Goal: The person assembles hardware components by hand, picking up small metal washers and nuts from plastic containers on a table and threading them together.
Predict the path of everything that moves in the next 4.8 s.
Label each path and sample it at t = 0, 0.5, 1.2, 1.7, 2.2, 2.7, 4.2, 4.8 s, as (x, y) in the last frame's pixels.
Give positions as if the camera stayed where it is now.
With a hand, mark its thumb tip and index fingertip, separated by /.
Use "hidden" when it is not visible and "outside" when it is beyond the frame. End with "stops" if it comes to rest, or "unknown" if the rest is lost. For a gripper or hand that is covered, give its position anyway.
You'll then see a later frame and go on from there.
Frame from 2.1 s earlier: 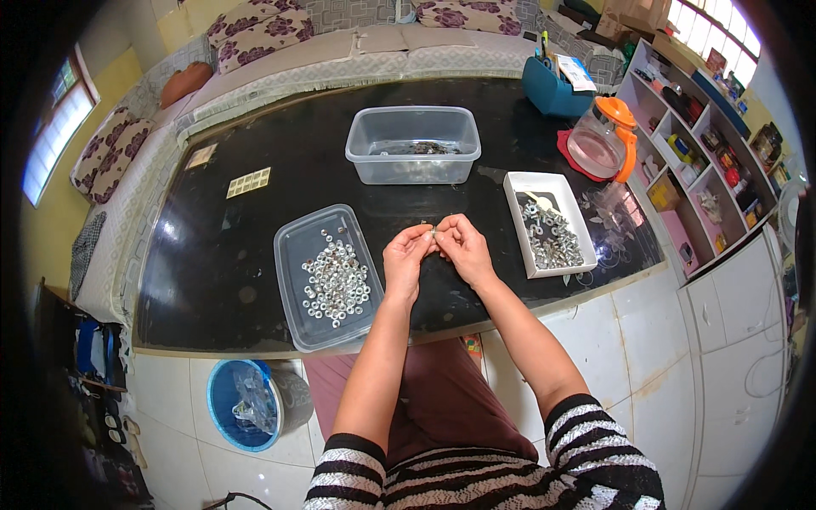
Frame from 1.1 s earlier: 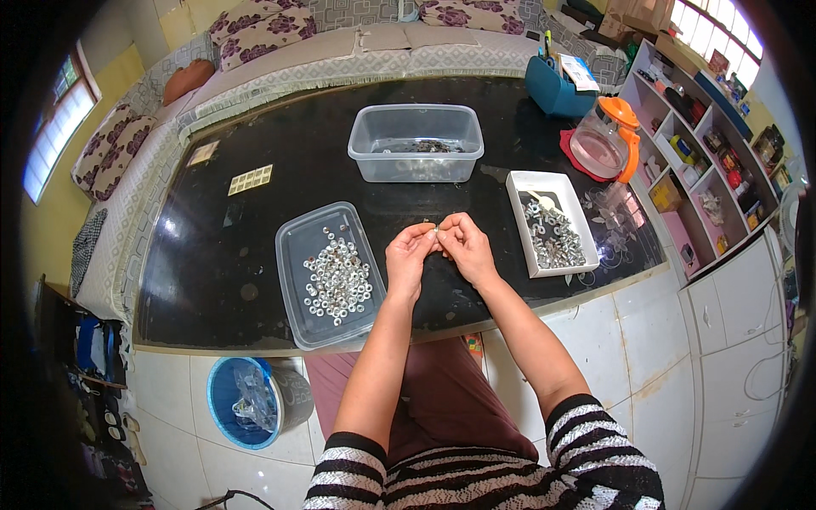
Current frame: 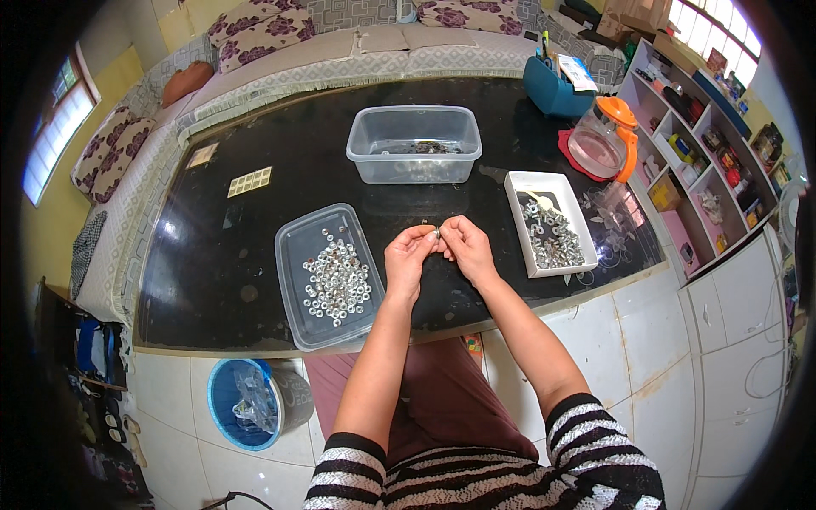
left hand: (431, 236)/(432, 229) (432, 236)/(431, 229) (433, 236)/(432, 229) (434, 237)/(433, 229) (434, 238)/(431, 231) (430, 241)/(426, 233) (499, 231)/(500, 225) (512, 228)/(513, 220)
right hand: (442, 232)/(441, 232) (441, 233)/(441, 234) (441, 233)/(442, 234) (442, 232)/(440, 235) (444, 231)/(442, 238) (448, 236)/(445, 235) (571, 242)/(570, 242) (542, 239)/(539, 237)

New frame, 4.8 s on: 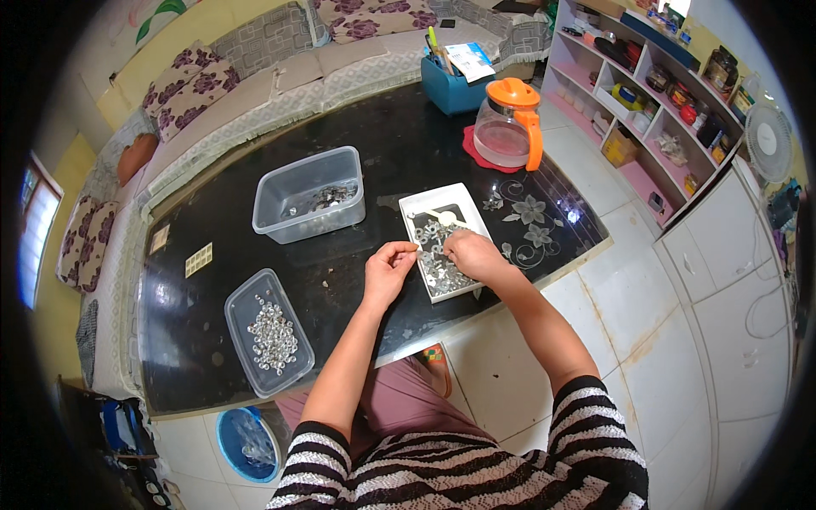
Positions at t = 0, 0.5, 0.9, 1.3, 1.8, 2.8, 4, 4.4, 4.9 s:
small metal bolt: hidden (452, 228) (450, 228) (454, 227) (398, 250) (350, 281) (344, 286) (349, 287) (345, 294)
left hand: (413, 255)/(414, 247) (434, 253)/(435, 243) (440, 253)/(438, 244) (441, 243)/(438, 240) (352, 284)/(353, 282) (348, 289)/(348, 283) (339, 289)/(341, 283) (347, 291)/(346, 287) (337, 298)/(337, 296)
right hand: (454, 254)/(451, 252) (459, 233)/(459, 226) (460, 233)/(459, 226) (463, 231)/(461, 224) (409, 256)/(402, 250) (356, 279)/(351, 273) (349, 288)/(348, 283) (354, 288)/(350, 282) (350, 294)/(346, 290)

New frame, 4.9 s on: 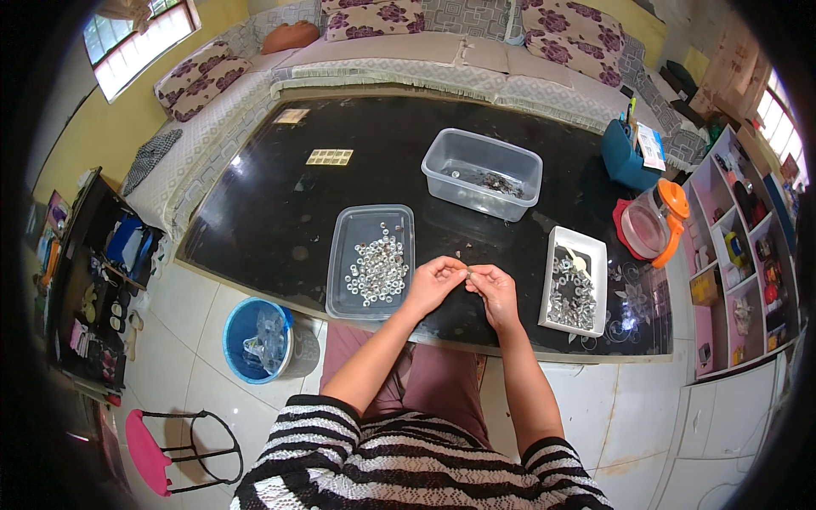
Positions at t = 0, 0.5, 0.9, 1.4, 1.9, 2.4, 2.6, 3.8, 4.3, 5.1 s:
small silver nut: hidden hidden (393, 250) (463, 268) (467, 270) (471, 270) stops
left hand: (461, 271)/(461, 269) (386, 251)/(384, 241) (393, 255)/(391, 248) (456, 267)/(461, 262) (461, 265)/(463, 262) (467, 272)/(469, 263) (470, 274)/(472, 265) stops

